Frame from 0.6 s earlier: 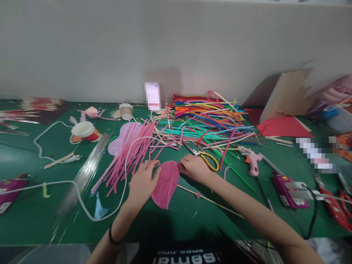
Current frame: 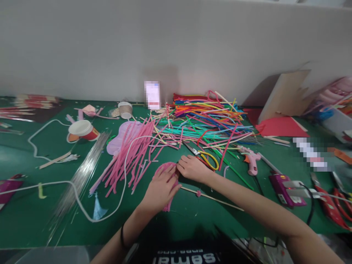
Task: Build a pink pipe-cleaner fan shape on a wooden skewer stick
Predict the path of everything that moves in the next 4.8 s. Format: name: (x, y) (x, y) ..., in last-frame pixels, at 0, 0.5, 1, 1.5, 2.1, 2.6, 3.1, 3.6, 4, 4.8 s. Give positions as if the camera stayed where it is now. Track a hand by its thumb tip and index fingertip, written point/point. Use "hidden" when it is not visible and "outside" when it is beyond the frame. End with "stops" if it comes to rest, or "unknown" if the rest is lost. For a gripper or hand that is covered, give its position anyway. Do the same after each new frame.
pink pipe-cleaner fan on wooden skewer: (167, 183) (167, 184) (168, 184) (165, 185) (167, 180) (168, 174) (167, 175) (166, 177) (166, 180) (163, 184)
left hand: (180, 186)/(181, 176) (181, 185)/(181, 174) (181, 186)/(181, 175) (177, 165)/(175, 164) (167, 157)/(169, 160) (168, 158)/(167, 153) (166, 157)/(165, 156) (168, 159)/(166, 159) (170, 159)/(170, 163) (171, 161)/(172, 162)
right hand: (180, 168)/(180, 169) (179, 166)/(181, 165) (178, 163)/(180, 165) (177, 161)/(178, 163) (180, 161)/(181, 163) (182, 155)/(183, 158) (181, 155)/(182, 159) (179, 157)/(180, 160) (179, 159)/(180, 162) (175, 163)/(176, 165)

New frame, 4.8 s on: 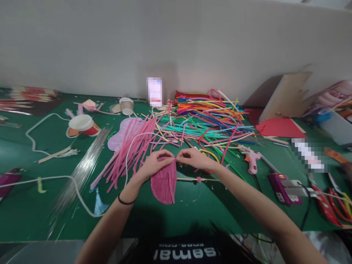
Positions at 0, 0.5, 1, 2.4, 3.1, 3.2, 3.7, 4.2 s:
pink pipe-cleaner fan on wooden skewer: (164, 180) (165, 181) (166, 183) (165, 183) (165, 184) (165, 182) (168, 176) (168, 158)
left hand: (173, 158)/(174, 159) (171, 159)/(171, 160) (173, 160)/(172, 162) (169, 158)/(170, 160) (170, 159)/(169, 160) (168, 156)/(169, 157) (168, 158)/(169, 159) (165, 155)/(169, 157)
right hand: (177, 160)/(178, 163) (177, 160)/(178, 163) (175, 160)/(174, 162) (172, 161)/(173, 164) (171, 161)/(174, 164) (172, 160)/(175, 163) (174, 156)/(177, 159) (173, 142)/(176, 145)

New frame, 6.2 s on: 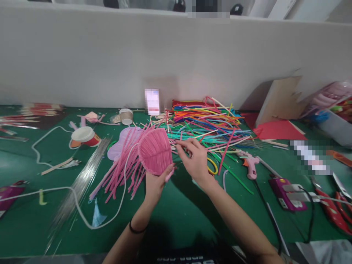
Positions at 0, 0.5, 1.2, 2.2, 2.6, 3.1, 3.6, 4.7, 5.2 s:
pink pipe-cleaner fan on wooden skewer: (155, 151) (158, 152) (155, 157) (151, 156) (150, 157) (153, 166) (161, 180) stops
left hand: (173, 166)/(170, 161) (174, 167)/(169, 156) (165, 162)/(161, 154) (157, 157)/(159, 150) (154, 156)/(157, 149) (165, 178)/(165, 169) (183, 201)/(182, 180) (186, 195)/(186, 181) (185, 195)/(184, 182)
right hand: (179, 148)/(175, 144) (175, 154)/(172, 147) (168, 160)/(166, 149) (176, 169)/(171, 165) (178, 171)/(174, 169) (178, 169)/(178, 170) (187, 181)/(185, 182) (189, 180)/(188, 182) (186, 182)/(185, 184)

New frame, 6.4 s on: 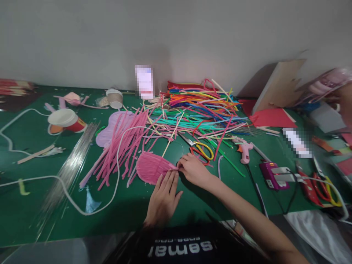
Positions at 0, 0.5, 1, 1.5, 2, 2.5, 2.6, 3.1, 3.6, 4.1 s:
pink pipe-cleaner fan on wooden skewer: (155, 169) (153, 168) (161, 173) (167, 153) (169, 158) (177, 169) (176, 168) (175, 167) (172, 167) (169, 170)
left hand: (181, 190)/(180, 174) (174, 190)/(173, 173) (152, 157)/(141, 144) (160, 144)/(157, 139) (166, 145)/(165, 135) (138, 153)/(167, 143) (158, 153)/(166, 145) (167, 153)/(166, 148) (163, 151)/(161, 142) (162, 150)/(160, 143)
right hand: (179, 168)/(178, 171) (178, 169)/(178, 169) (175, 171)/(174, 165) (186, 134)/(181, 127) (188, 130)/(181, 131) (189, 138)/(182, 141) (188, 139)/(181, 142) (186, 139)/(182, 144) (194, 134)/(180, 144) (185, 143)/(184, 147)

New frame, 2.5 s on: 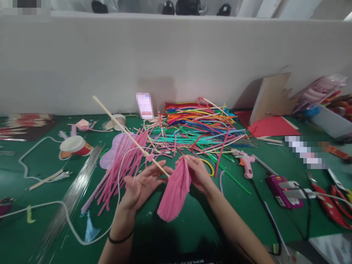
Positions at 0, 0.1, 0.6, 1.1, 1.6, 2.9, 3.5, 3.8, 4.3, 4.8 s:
pink pipe-cleaner fan on wooden skewer: (175, 190) (173, 190) (172, 188) (170, 187) (167, 192) (164, 183) stops
scissors with red and yellow handles: (202, 164) (202, 164) (202, 164) (202, 164) (202, 164) (196, 163) (206, 171) (212, 167) (196, 170) (186, 176)
left hand: (134, 178)/(164, 164) (153, 175)/(164, 165) (164, 174)/(164, 168) (160, 171)/(159, 162) (159, 171)/(159, 162) (152, 160)/(155, 168) (151, 161)/(157, 159) (144, 161)/(149, 170) (140, 161)/(150, 157) (146, 162)/(153, 153)
right hand: (185, 157)/(179, 160) (184, 158)/(178, 161) (183, 158)/(179, 162) (190, 152)/(178, 163) (182, 162)/(182, 166) (198, 169)/(203, 166) (200, 174)/(203, 170) (200, 169)/(204, 172) (193, 174)/(197, 167) (189, 177)/(190, 170)

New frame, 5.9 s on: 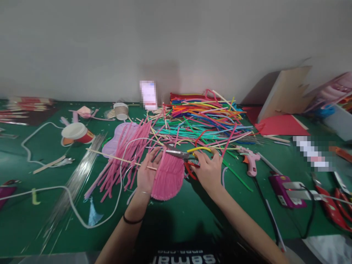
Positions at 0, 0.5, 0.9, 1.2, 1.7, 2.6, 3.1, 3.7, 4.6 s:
pink pipe-cleaner fan on wooden skewer: (169, 175) (169, 175) (169, 176) (168, 176) (169, 179) (176, 187) (176, 191) (174, 188) (176, 188)
scissors with red and yellow handles: (190, 156) (188, 155) (188, 153) (188, 155) (197, 153) stops
left hand: (150, 153)/(158, 148) (149, 153)/(157, 148) (150, 153)/(158, 149) (150, 153)/(158, 149) (155, 156)/(161, 152) (159, 167)/(166, 154) (170, 164)/(170, 164) (168, 162)/(168, 161) (169, 161)/(168, 161)
right hand: (193, 162)/(194, 154) (194, 158)/(194, 153) (193, 155)/(197, 151) (192, 157)/(197, 158) (198, 152)/(199, 151) (176, 161)/(176, 163) (176, 166)/(175, 167) (176, 157)/(172, 163) (174, 162)/(174, 165)

